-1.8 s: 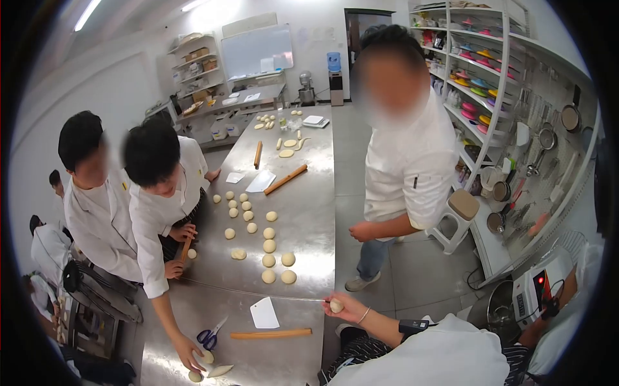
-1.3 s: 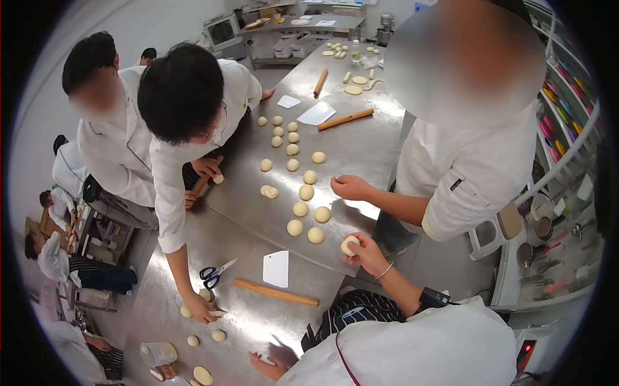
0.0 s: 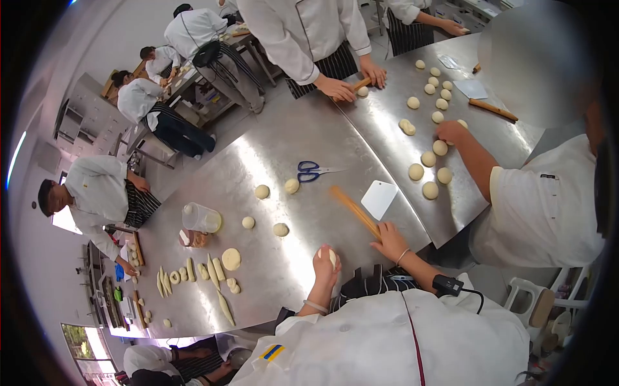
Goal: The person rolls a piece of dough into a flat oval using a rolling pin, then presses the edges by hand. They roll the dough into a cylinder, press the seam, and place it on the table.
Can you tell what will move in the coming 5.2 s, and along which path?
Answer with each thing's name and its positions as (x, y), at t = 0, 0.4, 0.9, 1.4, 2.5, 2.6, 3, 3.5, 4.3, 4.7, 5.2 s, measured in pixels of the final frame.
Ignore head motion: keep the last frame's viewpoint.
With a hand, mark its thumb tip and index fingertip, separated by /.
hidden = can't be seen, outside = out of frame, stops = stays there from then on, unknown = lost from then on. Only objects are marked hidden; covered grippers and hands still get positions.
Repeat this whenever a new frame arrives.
wooden rolling pin: (360, 214) (371, 229) (384, 219) (391, 218) stops
small dough ball: (331, 258) (305, 235) (349, 223) (521, 153) (320, 222) (317, 221) (320, 228) (331, 233) stops
left hand: (323, 243)/(330, 249) (299, 226)/(302, 223) (334, 224)/(328, 205) (546, 251)/(591, 248) (331, 230)/(321, 217) (323, 227)/(314, 215) (323, 232)/(319, 224) (334, 233)/(327, 228) stops
right hand: (374, 243)/(379, 228) (385, 252)/(390, 245) (400, 243)/(400, 231) (412, 243)/(411, 226) (415, 243)/(415, 231) (417, 243)/(418, 231) stops

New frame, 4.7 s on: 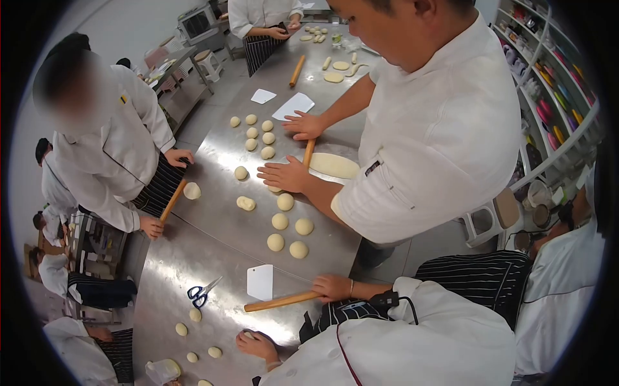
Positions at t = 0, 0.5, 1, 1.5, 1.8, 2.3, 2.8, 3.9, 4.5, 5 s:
small dough ball: (248, 336) (248, 335) (246, 335) (246, 336) (246, 336) (246, 337) hidden (244, 337) (234, 340) (241, 336)

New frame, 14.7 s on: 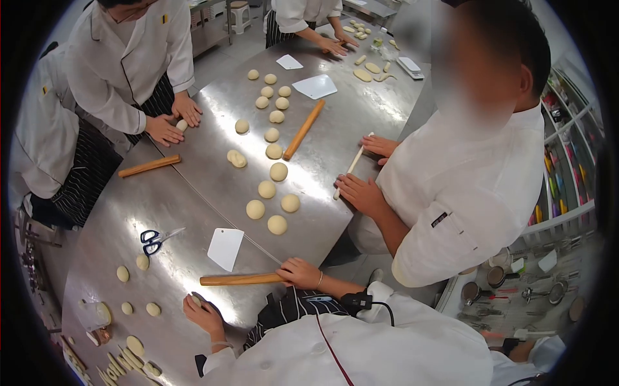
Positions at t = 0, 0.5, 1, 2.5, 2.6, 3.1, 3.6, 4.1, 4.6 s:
left hand: (201, 304)/(187, 295) (202, 304)/(187, 294) (201, 304)/(188, 294) (206, 302)/(196, 296) (204, 300)/(192, 294) (220, 314)/(197, 305) (226, 316)/(206, 307) stops

